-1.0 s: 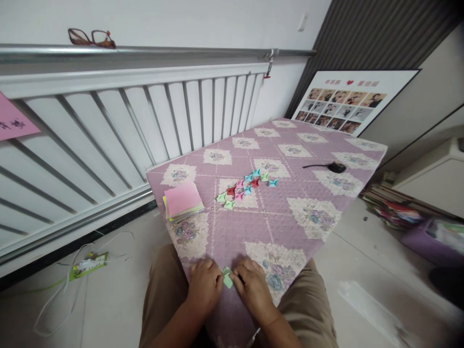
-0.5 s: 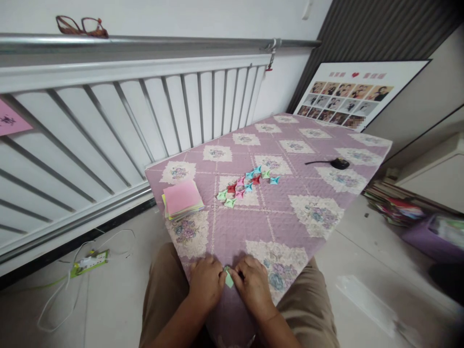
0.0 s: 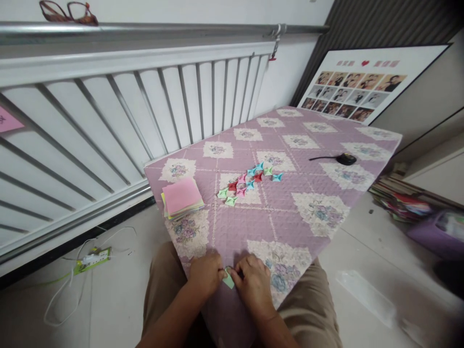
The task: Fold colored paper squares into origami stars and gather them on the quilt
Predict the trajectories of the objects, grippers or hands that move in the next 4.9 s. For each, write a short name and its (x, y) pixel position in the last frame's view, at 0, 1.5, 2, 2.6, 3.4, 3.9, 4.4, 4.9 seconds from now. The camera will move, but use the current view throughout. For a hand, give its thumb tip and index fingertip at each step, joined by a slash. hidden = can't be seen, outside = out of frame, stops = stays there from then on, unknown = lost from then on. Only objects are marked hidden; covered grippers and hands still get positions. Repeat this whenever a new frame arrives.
left hand: (224, 272)/(219, 269) (230, 283)/(228, 277) (228, 287)/(230, 277) (226, 277)/(228, 281) unknown
right hand: (231, 269)/(237, 273) (233, 292)/(227, 273) (232, 286)/(227, 274) (234, 280)/(235, 287) (236, 277)/(234, 282) (232, 274)/(232, 276) (232, 274)/(232, 277) (234, 282)/(230, 281)

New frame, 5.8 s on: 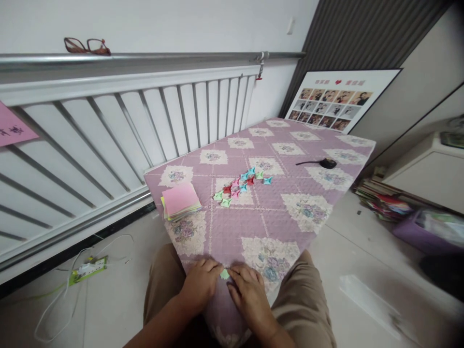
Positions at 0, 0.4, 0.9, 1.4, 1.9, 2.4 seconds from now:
green origami paper star: (225, 275) (226, 273) (225, 270) (226, 270) (229, 264) (233, 263)
left hand: (217, 277)/(225, 271) (220, 272)/(224, 271) (218, 267)/(222, 266) (221, 266)/(223, 271) (217, 266)/(220, 268) (220, 265)/(223, 268)
right hand: (233, 283)/(226, 271) (233, 277)/(229, 271) (231, 271)/(229, 272) (231, 269)/(229, 275) (239, 264)/(239, 270) (243, 262)/(243, 268)

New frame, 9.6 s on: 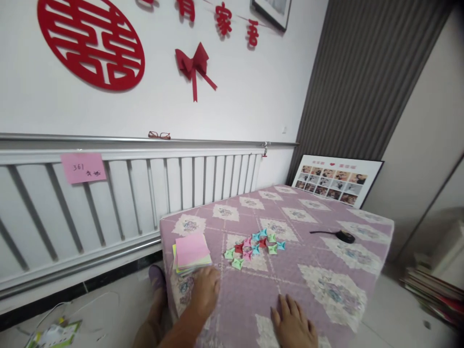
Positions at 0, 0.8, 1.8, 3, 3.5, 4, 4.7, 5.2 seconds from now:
pink paper square: (192, 249) (191, 244) outside outside outside outside stops
left hand: (215, 282)/(220, 277) (191, 253)/(192, 255) outside outside outside outside outside outside
right hand: (274, 310)/(281, 297) (274, 310)/(280, 297) outside outside/(256, 340) outside/(257, 337) outside outside/(263, 342) outside

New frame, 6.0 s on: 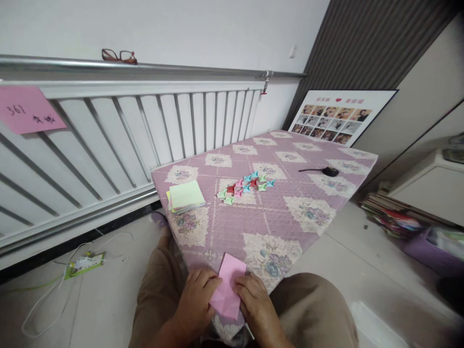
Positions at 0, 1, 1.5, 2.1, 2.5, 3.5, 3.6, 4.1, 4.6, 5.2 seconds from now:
pink paper square: (228, 286) (234, 276) (233, 276) (233, 282) (228, 282) (226, 276) (226, 276) (226, 276) (229, 273) (232, 278)
left hand: (210, 298)/(223, 283) (222, 279)/(219, 287) (221, 278)/(219, 286) (211, 297)/(224, 292) (201, 294)/(215, 287) (205, 277)/(204, 280) (206, 276)/(204, 279) (205, 272)/(203, 276) (217, 292)/(224, 285) (221, 288)/(224, 286)
right hand: (240, 291)/(231, 288) (242, 282)/(241, 285) (240, 285)/(241, 285) (240, 297)/(233, 297) (230, 298)/(228, 297) (230, 285)/(229, 290) (230, 284)/(230, 290) (228, 284)/(232, 292) (228, 286)/(224, 285) (240, 288)/(236, 282)

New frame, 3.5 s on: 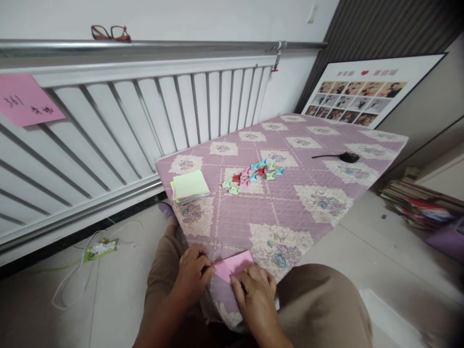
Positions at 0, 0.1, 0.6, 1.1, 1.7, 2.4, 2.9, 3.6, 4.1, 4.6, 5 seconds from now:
pink paper square: (232, 267) (232, 267) (232, 266) (235, 264) (238, 269) (239, 269) (228, 269) (232, 261) stops
left hand: (211, 267)/(210, 269) (212, 266)/(209, 268) (211, 262)/(208, 266) (223, 281)/(230, 275) (227, 278)/(230, 276) (225, 276)/(224, 273) (221, 264)/(217, 264) (223, 288)/(229, 266) (219, 273)/(228, 270) (215, 263)/(225, 262) (217, 267)/(219, 273)
right hand: (236, 276)/(235, 280) (236, 275)/(236, 281) (234, 274)/(238, 282) (234, 276)/(230, 276) (246, 279)/(242, 273) (243, 279)/(242, 274) (232, 270)/(233, 281) (240, 256)/(243, 243) (242, 260)/(238, 256) (233, 275)/(232, 269) (238, 274)/(234, 274)

